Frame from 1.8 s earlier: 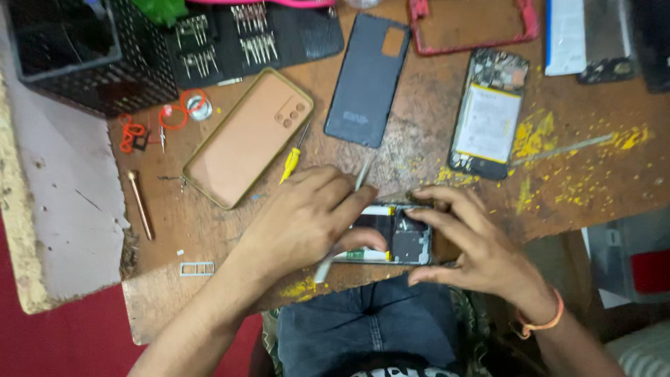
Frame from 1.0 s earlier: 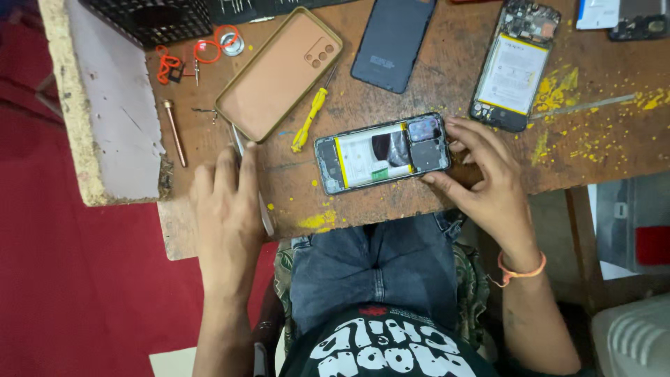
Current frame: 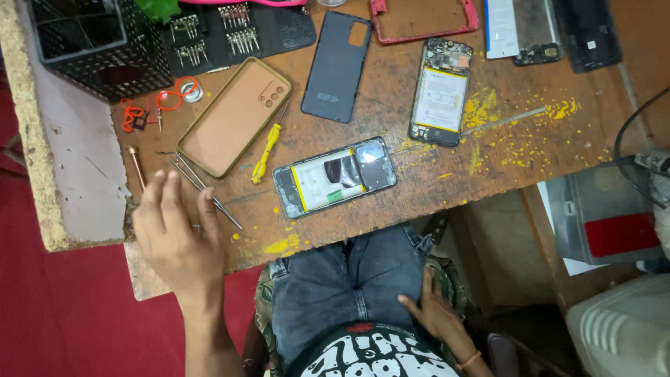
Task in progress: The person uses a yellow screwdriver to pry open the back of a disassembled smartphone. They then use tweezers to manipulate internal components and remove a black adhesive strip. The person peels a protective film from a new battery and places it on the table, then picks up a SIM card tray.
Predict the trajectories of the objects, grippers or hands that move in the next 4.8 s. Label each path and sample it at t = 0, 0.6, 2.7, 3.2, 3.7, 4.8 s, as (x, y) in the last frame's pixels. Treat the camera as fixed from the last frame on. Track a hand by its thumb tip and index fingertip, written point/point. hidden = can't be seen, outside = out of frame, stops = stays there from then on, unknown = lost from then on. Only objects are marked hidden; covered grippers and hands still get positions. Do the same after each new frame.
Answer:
dark blue phone back cover: (336, 67) (336, 71) (408, 223) (423, 215) (404, 220) (382, 216)
left hand: (206, 190)/(176, 177) (365, 121)/(341, 103) unknown
right hand: (400, 298)/(433, 266) (417, 323)/(410, 300) (470, 273)/(474, 276) (485, 272)/(482, 271) (469, 260)/(481, 255) (406, 206)/(410, 203)

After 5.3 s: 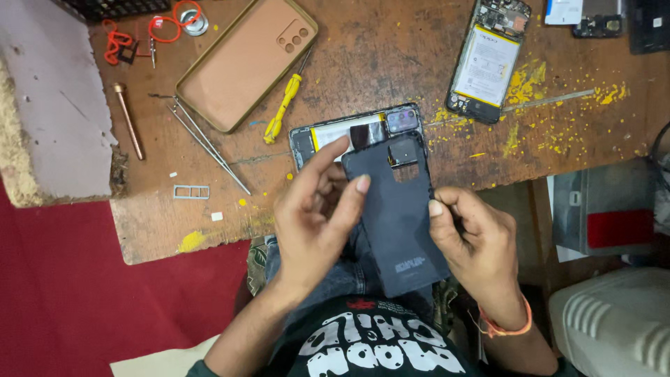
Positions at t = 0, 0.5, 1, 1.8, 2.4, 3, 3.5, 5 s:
dark blue phone back cover: (397, 214) (401, 237) (423, 283) (408, 309) (403, 313) (399, 312) (399, 304) (390, 287)
left hand: (362, 184)/(348, 147) (366, 189)/(360, 195) (385, 242)/(376, 245) (392, 250)/(385, 242) (384, 258)/(384, 245) (376, 254)/(381, 243) (379, 253)/(381, 244) (382, 267)/(384, 253)
right hand: (430, 205)/(435, 204) (434, 226)/(437, 220) (430, 216)/(420, 221) (403, 257)/(399, 240) (396, 266)/(398, 248) (395, 265)/(396, 247) (395, 266)/(398, 247) (395, 256)/(402, 250)

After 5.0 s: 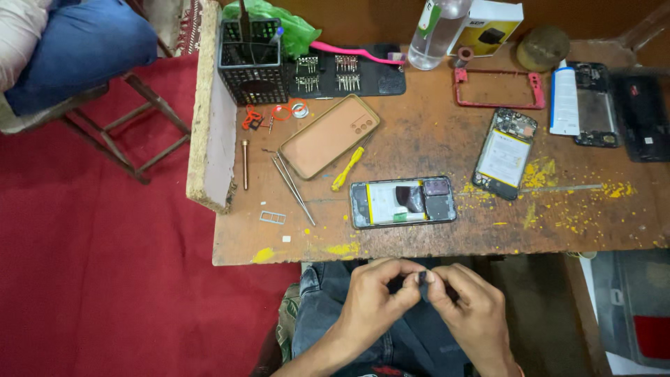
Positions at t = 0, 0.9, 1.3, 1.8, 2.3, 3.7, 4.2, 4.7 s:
dark blue phone back cover: (424, 304) (426, 298) (432, 299) (446, 289) (457, 288) (442, 314) (449, 315) (451, 301)
left hand: (419, 280)/(420, 271) (416, 295)/(420, 273) (421, 280)/(423, 257) (411, 243)/(411, 237) (351, 251)/(344, 233) (414, 281)/(418, 269) (420, 282)/(423, 269) (425, 271)/(427, 261)
right hand: (430, 279)/(436, 277) (433, 278)/(435, 275) (438, 269)/(439, 266) (458, 241)/(455, 244) (480, 241)/(474, 245) (453, 271)/(459, 267) (451, 272)/(458, 267) (455, 264)/(463, 262)

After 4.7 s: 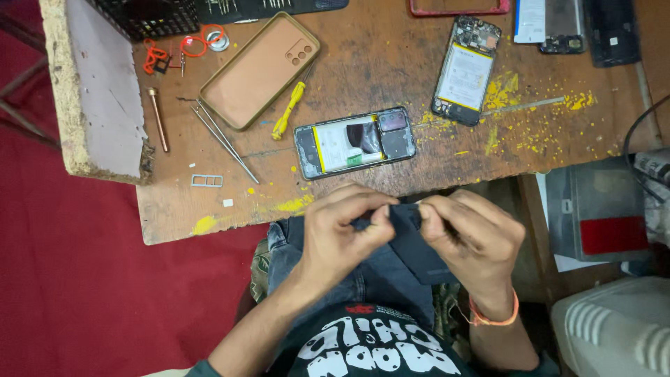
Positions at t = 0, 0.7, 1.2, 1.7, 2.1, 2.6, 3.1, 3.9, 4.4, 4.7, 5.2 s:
dark blue phone back cover: (417, 243) (423, 233) (418, 245) (417, 252) (414, 252) (414, 252) (410, 243) (419, 230) (401, 230) (409, 234) (412, 231)
left hand: (387, 215)/(389, 204) (353, 207)/(362, 196) (386, 224)/(393, 208) (386, 227)/(389, 214) (376, 229)/(386, 214) (372, 225)/(381, 212) (373, 222)/(369, 207) (368, 210)/(375, 189) (389, 219)/(389, 206) (402, 224)/(401, 208) (342, 207)/(345, 192)
right hand: (418, 203)/(427, 200) (442, 198)/(451, 196) (427, 204)/(436, 200) (421, 210)/(428, 203) (416, 208)/(425, 202) (415, 204)/(422, 197) (406, 204)/(411, 197) (456, 179)/(451, 177) (416, 210)/(415, 191) (416, 212)/(424, 184) (484, 195)/(511, 183)

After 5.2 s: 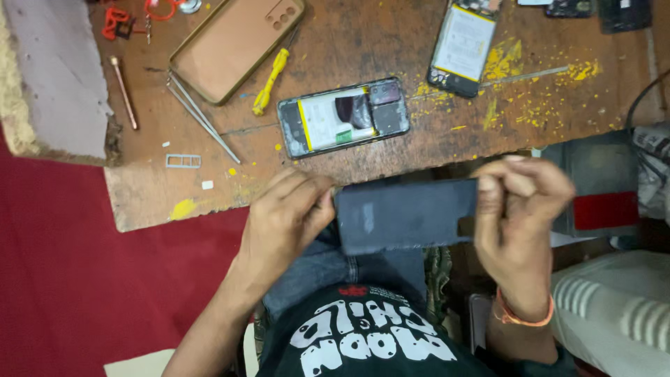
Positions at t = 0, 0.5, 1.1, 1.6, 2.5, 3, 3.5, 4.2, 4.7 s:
dark blue phone back cover: (408, 216) (387, 207) (372, 232) (356, 217) (364, 241) (365, 248) (368, 245) (367, 243) (358, 248)
left hand: (333, 191)/(336, 175) (351, 189)/(353, 194) (357, 208)/(353, 218) (274, 198)/(283, 222) (331, 211)/(330, 223) (344, 219)/(343, 226) (329, 216)/(328, 226) stops
right hand: (485, 176)/(516, 163) (435, 187)/(431, 171) (379, 211)/(382, 200) (432, 192)/(430, 182) (368, 219)/(368, 208) (364, 226)/(368, 213) (380, 221)/(382, 209) (383, 221)/(384, 209) (367, 227)/(367, 216)

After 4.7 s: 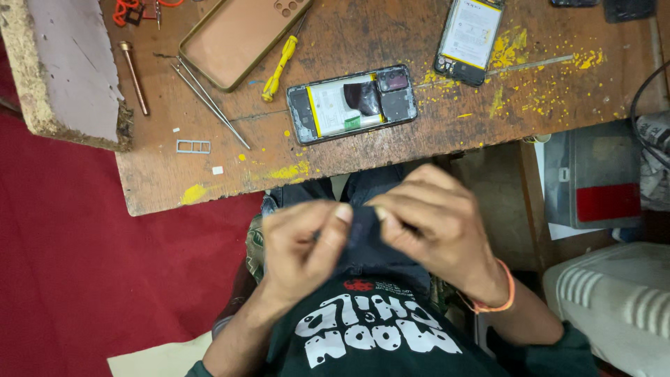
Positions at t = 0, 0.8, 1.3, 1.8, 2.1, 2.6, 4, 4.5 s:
dark blue phone back cover: (368, 236) (368, 226) (364, 211) (365, 230) (358, 232) (354, 229) (348, 228) (343, 224)
left hand: (339, 207)/(341, 215) (324, 205)/(325, 211) (346, 205)/(344, 186) (336, 211)/(336, 203) (335, 210)/(332, 203) (328, 205)/(327, 201) (315, 201)/(316, 195) (312, 197)/(312, 193)
right hand: (377, 215)/(377, 205) (383, 203)/(382, 192) (377, 198)/(379, 188) (390, 208)/(386, 193) (376, 208)/(372, 198) (370, 210)/(368, 197) (395, 204)/(392, 190) (398, 191)/(398, 181)

